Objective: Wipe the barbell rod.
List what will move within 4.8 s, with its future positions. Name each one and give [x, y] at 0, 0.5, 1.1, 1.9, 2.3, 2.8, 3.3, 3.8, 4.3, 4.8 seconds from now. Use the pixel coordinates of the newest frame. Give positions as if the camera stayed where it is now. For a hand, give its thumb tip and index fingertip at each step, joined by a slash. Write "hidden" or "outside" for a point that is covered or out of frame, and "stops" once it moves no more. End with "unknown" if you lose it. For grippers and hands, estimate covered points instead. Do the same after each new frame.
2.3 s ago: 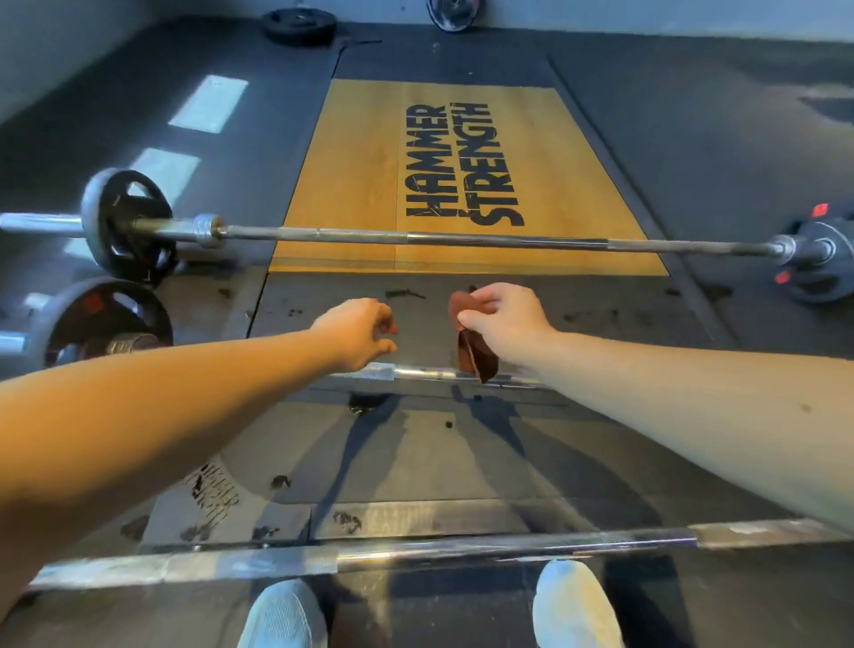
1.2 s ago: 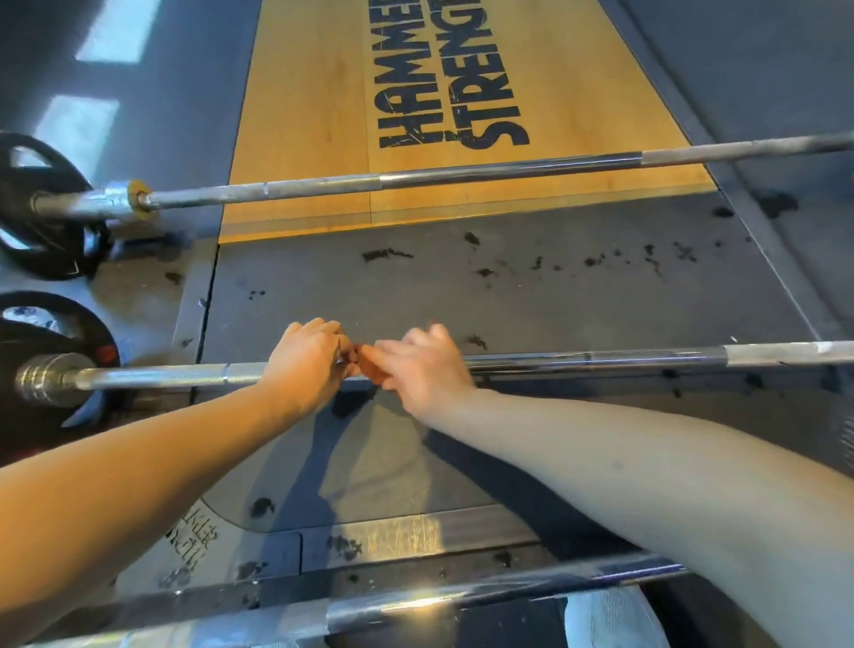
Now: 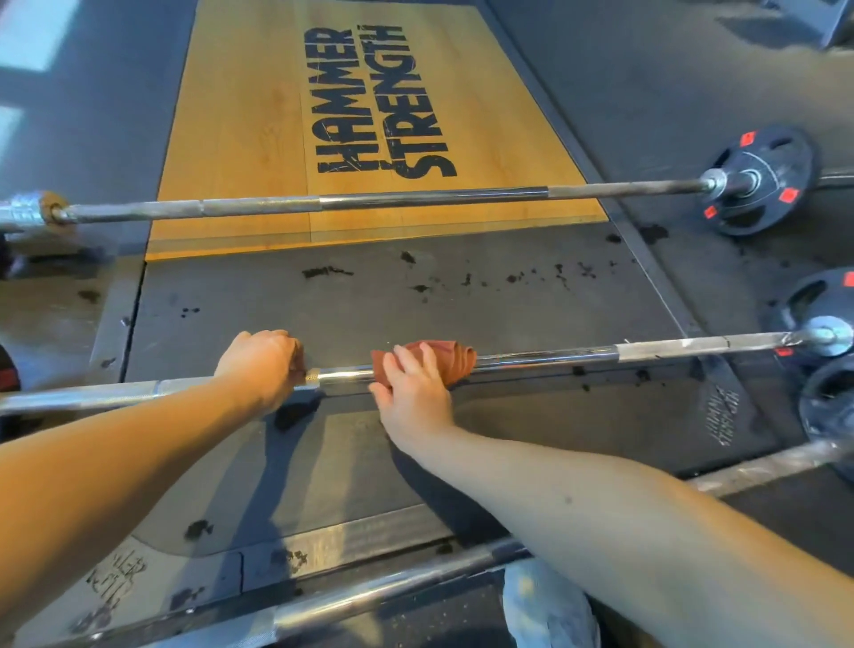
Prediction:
reddish-brown cleaning cloth: [424, 361] [590, 349] [633, 344] [552, 351] [344, 362] [481, 354] [370, 363] [447, 350] [436, 340] [397, 309]
steel barbell with black weight plates: [483, 365] [525, 362] [542, 359] [518, 361] [480, 364] [484, 364] [478, 362] [480, 351] [479, 342] [473, 307]
left hand: [303, 365]/[301, 365] [400, 366]/[386, 360] [399, 365]/[391, 361] [393, 368]/[388, 363] [287, 381]/[287, 369] [297, 397]/[281, 376] [308, 393]/[282, 374] [308, 380]/[284, 370] [307, 367]/[287, 355] [311, 324]/[292, 322]
right hand: [390, 382]/[391, 374] [548, 362]/[539, 356] [611, 363]/[600, 357] [520, 371]/[511, 363] [325, 382]/[315, 373] [469, 383]/[464, 373] [364, 392]/[355, 377] [440, 363]/[435, 347] [424, 354]/[431, 337] [395, 338]/[380, 300]

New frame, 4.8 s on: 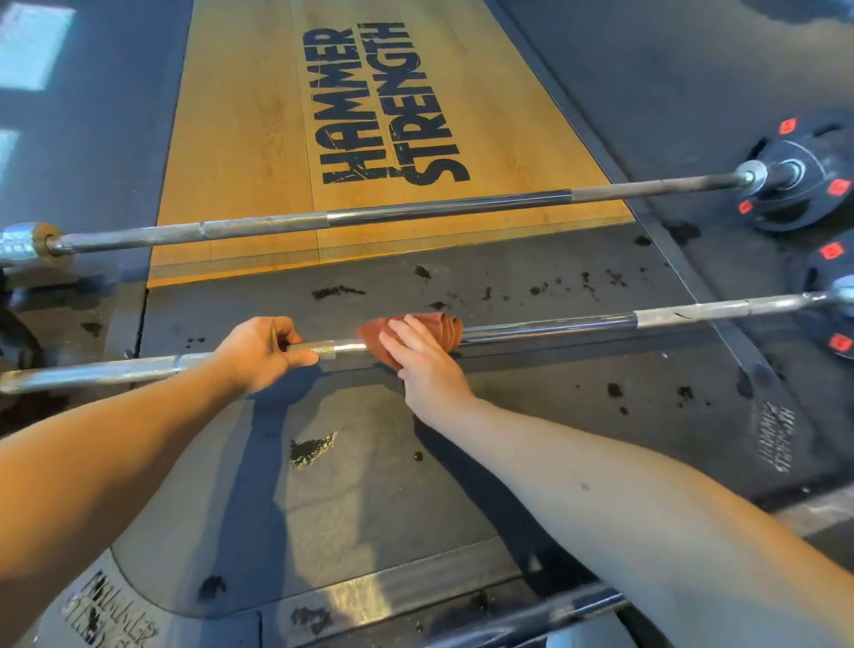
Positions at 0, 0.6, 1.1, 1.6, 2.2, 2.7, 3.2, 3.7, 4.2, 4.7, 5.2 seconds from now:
reddish-brown cleaning cloth: [412, 335] [359, 318] [555, 282] [463, 291] [416, 295] [544, 285] [480, 296] [494, 317] [477, 348] [586, 339] [602, 328]
steel barbell with black weight plates: [496, 333] [484, 312] [481, 297] [488, 298] [489, 297] [488, 295] [491, 302] [492, 323] [503, 352] [493, 353] [521, 347]
left hand: [319, 356]/[299, 355] [316, 320]/[296, 323] [315, 298]/[302, 305] [316, 303]/[303, 308] [317, 301]/[303, 304] [346, 299]/[344, 297] [335, 300]/[333, 308] [332, 339]/[333, 336] [327, 377]/[332, 368] [326, 375]/[328, 366] [388, 386]/[375, 352]
right hand: [411, 367]/[393, 326] [350, 357]/[332, 314] [516, 311]/[521, 277] [461, 318]/[448, 282] [395, 324]/[398, 286] [543, 304]/[540, 273] [463, 330]/[459, 297] [506, 347]/[491, 316] [458, 380]/[445, 339] [579, 362]/[567, 328] [618, 323]/[603, 295]

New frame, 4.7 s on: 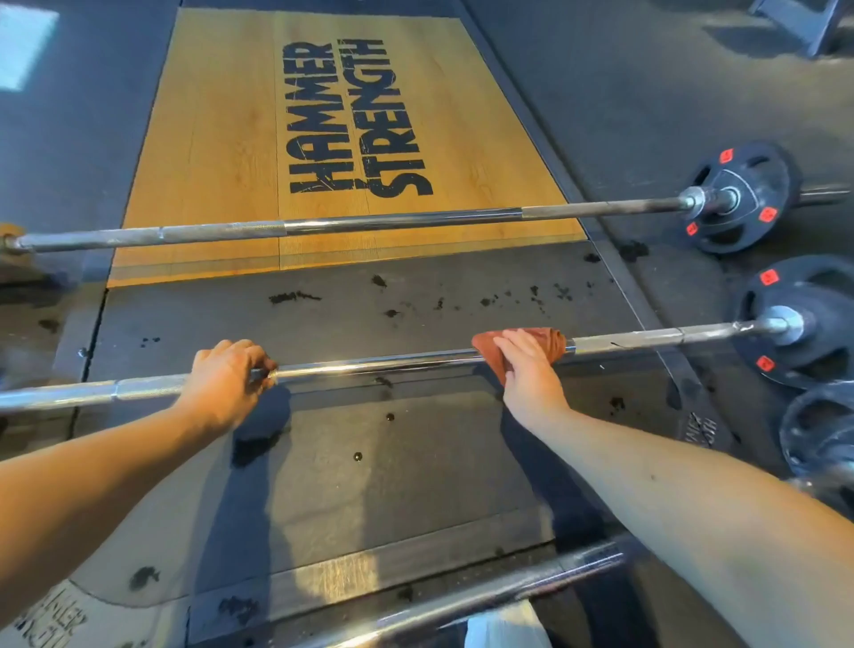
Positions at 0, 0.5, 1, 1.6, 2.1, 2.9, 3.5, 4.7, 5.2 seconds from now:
reddish-brown cleaning cloth: [519, 347] [520, 337] [654, 426] outside [753, 367] [784, 357] [677, 377] [665, 318] [645, 326]
steel barbell with black weight plates: [438, 359] [459, 354] [537, 377] [537, 377] [537, 377] [537, 377] [537, 377] [502, 346] [505, 352]
left hand: [269, 377]/[272, 368] [319, 387]/[312, 355] [626, 420]/[614, 412] outside [755, 331]/[758, 336] [773, 328]/[745, 323] [654, 384]/[656, 376] [561, 338]/[554, 334] [566, 347]/[559, 342]
right hand: [511, 369]/[503, 337] [533, 333]/[523, 307] [692, 381]/[656, 389] outside [786, 338]/[767, 321] [803, 307]/[816, 271] [666, 406]/[663, 368] [666, 325]/[650, 331] [655, 328]/[638, 333]

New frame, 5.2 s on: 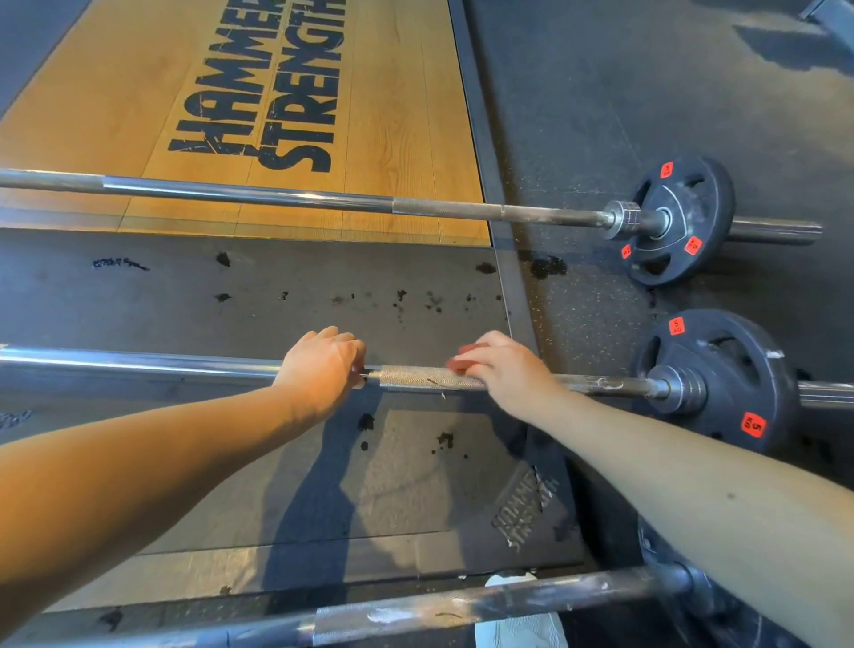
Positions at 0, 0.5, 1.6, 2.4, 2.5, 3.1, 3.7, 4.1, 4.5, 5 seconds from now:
reddish-brown cleaning cloth: [470, 358] [435, 365] [444, 362] [483, 357] [436, 360] [480, 350] [484, 356] [428, 352] [488, 346] [513, 352]
steel barbell with black weight plates: [207, 366] [204, 371] [204, 355] [212, 345] [210, 348] [209, 346] [210, 346] stops
left hand: [364, 369]/[362, 361] [365, 370]/[363, 361] [365, 356]/[363, 347] [363, 350]/[361, 343] [363, 349]/[362, 345] [361, 350]/[360, 344] [366, 351]/[363, 344] [367, 343]/[363, 340] [365, 348]/[361, 343] [372, 353]/[364, 347]
right hand: [479, 363]/[462, 366] [419, 366]/[411, 361] [444, 377]/[439, 376] [475, 372]/[474, 375] [432, 370]/[433, 372] [474, 359]/[467, 372] [482, 370]/[479, 376] [432, 362]/[431, 362] [472, 359]/[466, 366] [507, 366]/[495, 368]

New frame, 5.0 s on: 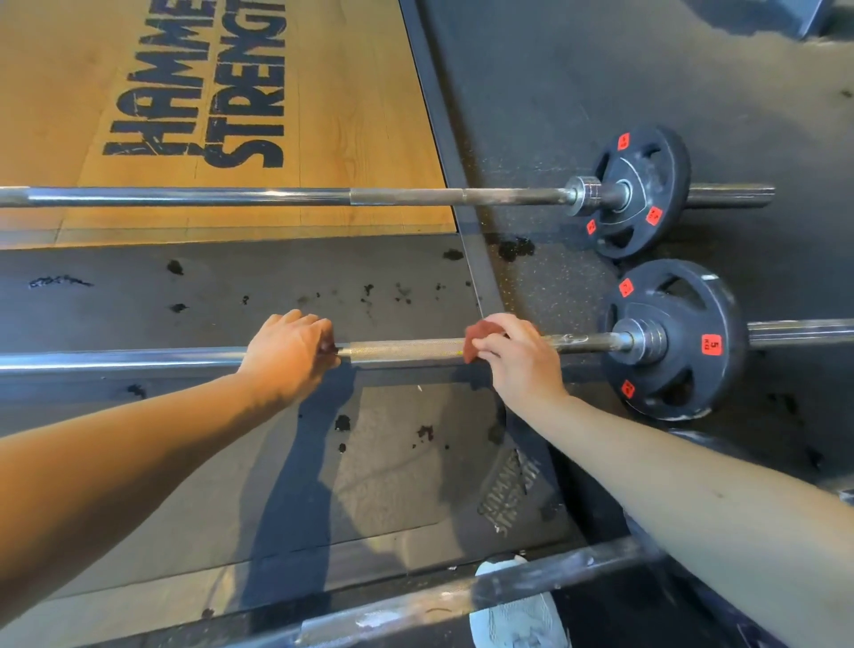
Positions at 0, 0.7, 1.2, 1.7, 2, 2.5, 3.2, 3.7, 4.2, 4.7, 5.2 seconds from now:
reddish-brown cleaning cloth: [483, 337] [514, 333] [549, 336] [556, 338] [514, 333] [567, 333] [522, 326] [514, 344] [544, 335] [610, 336] [610, 350]
steel barbell with black weight plates: [167, 359] [174, 360] [204, 359] [213, 357] [217, 355] [228, 353] [240, 361] [246, 369] [243, 366] [243, 361] [236, 357]
left hand: [338, 351]/[330, 346] [373, 345]/[362, 320] [402, 346]/[401, 337] [436, 334]/[429, 317] [425, 341]/[424, 336] [430, 341]/[430, 329] [433, 348]/[434, 334] [434, 363]/[436, 346] [434, 359]/[437, 342] [433, 353]/[434, 337] [437, 346]/[433, 336]
right hand: [478, 351]/[467, 354] [510, 343]/[499, 348] [546, 344]/[537, 345] [550, 342]/[545, 340] [499, 346]/[495, 345] [562, 341]/[554, 338] [514, 333]/[509, 340] [505, 364]/[497, 364] [523, 354]/[515, 354] [602, 358]/[599, 339] [599, 354]/[601, 338]

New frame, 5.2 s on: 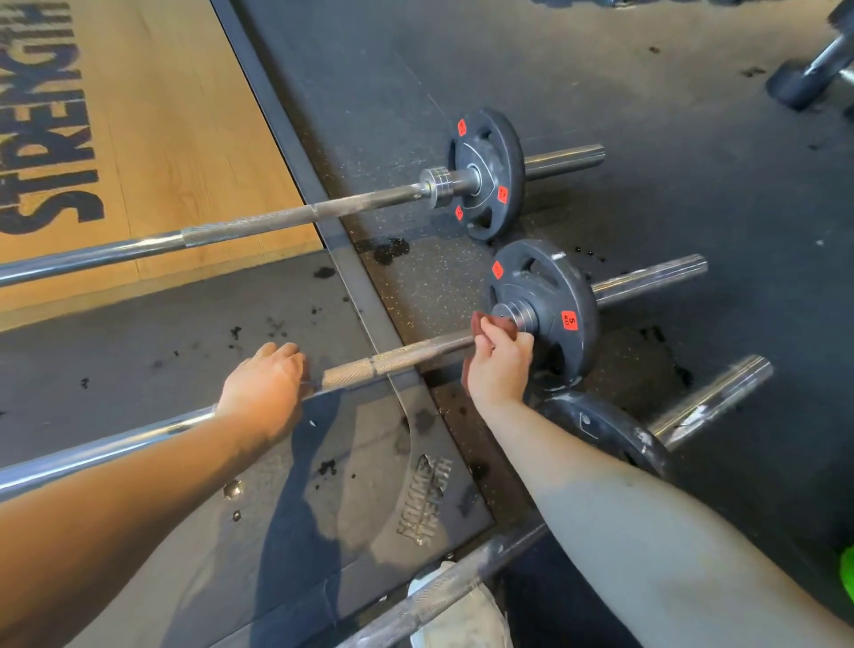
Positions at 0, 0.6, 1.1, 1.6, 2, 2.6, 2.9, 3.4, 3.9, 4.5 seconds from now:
reddish-brown cleaning cloth: [486, 337] [465, 350] [417, 368] [459, 336] [441, 314] [369, 376] [347, 412] [289, 464] [263, 503] [283, 480]
steel barbell with black weight plates: [60, 465] [56, 463] [57, 463] [48, 455] [56, 436] [50, 433] [43, 438] outside stops
left hand: [313, 380]/[307, 370] [311, 381]/[305, 372] [308, 382]/[305, 372] [304, 369]/[305, 356] [293, 348]/[300, 344] [292, 342]/[298, 338] [303, 380]/[299, 381] [271, 445]/[257, 480] [261, 466]/[234, 494] [270, 436]/[243, 462]
right hand: [477, 343]/[476, 327] [451, 344]/[456, 323] [414, 354]/[417, 333] [440, 333]/[438, 317] [438, 319]/[436, 302] [376, 361]/[371, 334] [347, 405]/[363, 347] [272, 459]/[279, 437] [276, 494]/[301, 477] [320, 461]/[315, 439]

